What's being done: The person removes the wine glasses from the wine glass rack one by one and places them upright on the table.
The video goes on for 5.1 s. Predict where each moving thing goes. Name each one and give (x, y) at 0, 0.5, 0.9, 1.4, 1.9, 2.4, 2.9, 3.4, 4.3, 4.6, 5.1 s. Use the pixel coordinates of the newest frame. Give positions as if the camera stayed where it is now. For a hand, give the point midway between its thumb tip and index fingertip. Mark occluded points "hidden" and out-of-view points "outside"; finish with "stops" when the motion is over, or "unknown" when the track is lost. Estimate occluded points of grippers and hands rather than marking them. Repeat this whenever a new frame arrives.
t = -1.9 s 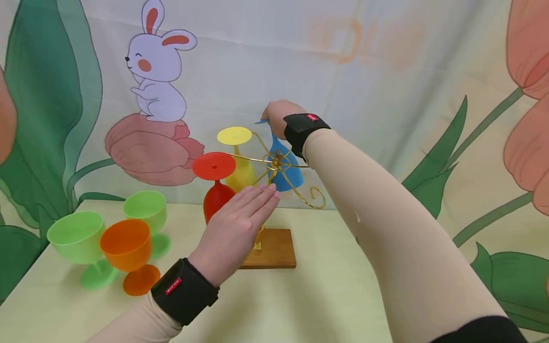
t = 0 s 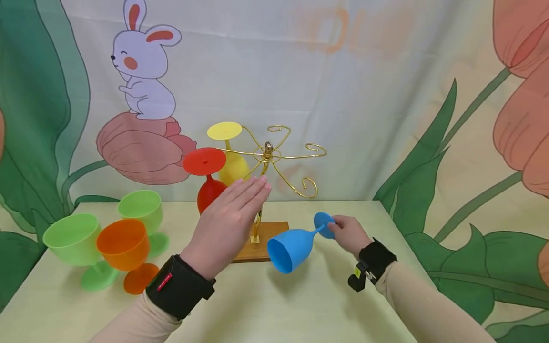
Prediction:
blue plastic wine glass: (297, 245) (277, 248) (277, 260) (269, 260) (262, 259) (233, 250) (202, 245) (184, 247) (179, 250) stops
left hand: (260, 196) (273, 220) (274, 263) (267, 272) (254, 270) (231, 261) (205, 250) (190, 247) (186, 250) (187, 249) (214, 241)
right hand: (314, 219) (286, 242) (272, 252) (265, 259) (266, 255) (290, 231) (299, 228) (303, 230) (303, 232) (304, 232) (305, 218)

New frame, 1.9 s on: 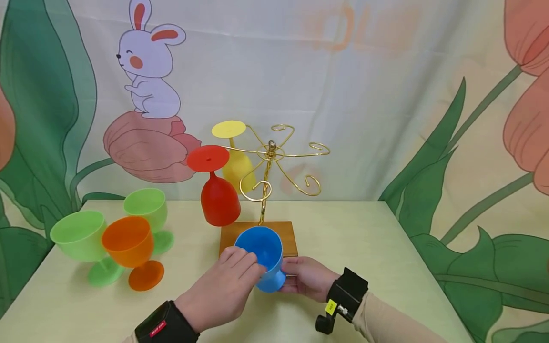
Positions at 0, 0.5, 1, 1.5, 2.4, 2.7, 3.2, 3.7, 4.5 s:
blue plastic wine glass: (264, 258) (237, 248) (207, 243) (190, 245) (185, 247) (185, 247) (196, 251) stops
left hand: (256, 269) (233, 259) (208, 248) (193, 245) (189, 248) (190, 247) (217, 240) (259, 274) unknown
right hand: (269, 254) (293, 231) (302, 228) (307, 229) (306, 232) (307, 231) (309, 218) (302, 186) (290, 180)

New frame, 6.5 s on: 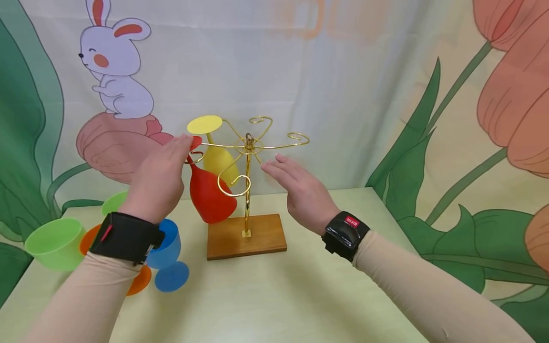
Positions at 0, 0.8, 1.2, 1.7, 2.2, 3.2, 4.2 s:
red plastic wine glass: (208, 187) (223, 195) (216, 210) (217, 244) (251, 289) (251, 268) (250, 259)
left hand: (192, 154) (216, 167) (208, 185) (201, 206) (224, 237) (231, 263) (232, 266)
right hand: (272, 174) (272, 174) (272, 174) (285, 169) (294, 199) (258, 254) (254, 257)

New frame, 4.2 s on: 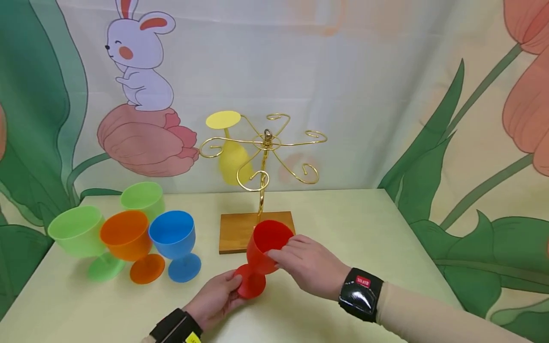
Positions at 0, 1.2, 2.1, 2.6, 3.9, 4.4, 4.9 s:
red plastic wine glass: (264, 254) (380, 202) (382, 209) (389, 205) stops
right hand: (268, 253) (363, 194) (363, 202) (356, 191) (283, 173) stops

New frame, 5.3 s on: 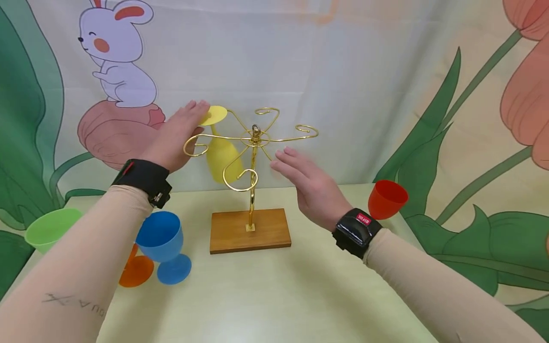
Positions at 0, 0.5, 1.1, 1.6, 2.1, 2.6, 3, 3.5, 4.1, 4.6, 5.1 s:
yellow plastic wine glass: (221, 149) (228, 150) (225, 153) (231, 153) (215, 159) (198, 183) (199, 199) (199, 203) (241, 254) (278, 298) (275, 279)
left hand: (207, 125) (210, 121) (215, 116) (228, 117) (204, 122) (186, 148) (190, 165) (194, 168) (227, 203) (248, 250) (252, 270)
right hand: (279, 170) (278, 170) (277, 171) (277, 170) (276, 171) (275, 171) (301, 171) (304, 189) (300, 206) (288, 221) (275, 237)

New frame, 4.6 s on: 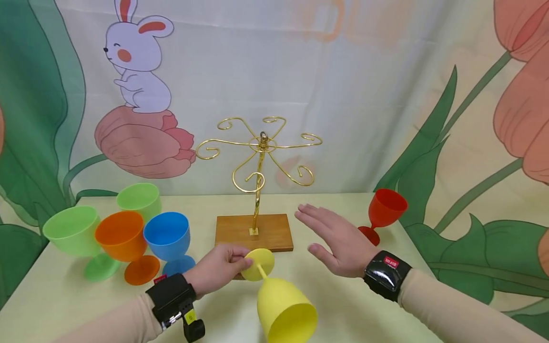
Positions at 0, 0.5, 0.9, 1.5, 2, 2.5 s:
yellow plastic wine glass: (280, 299) (278, 281) (270, 266) (272, 266) (318, 225) (347, 224)
left hand: (253, 252) (256, 271) (255, 270) (255, 272) (251, 244) (248, 246)
right hand: (292, 223) (281, 236) (271, 257) (275, 265) (306, 227) (330, 222)

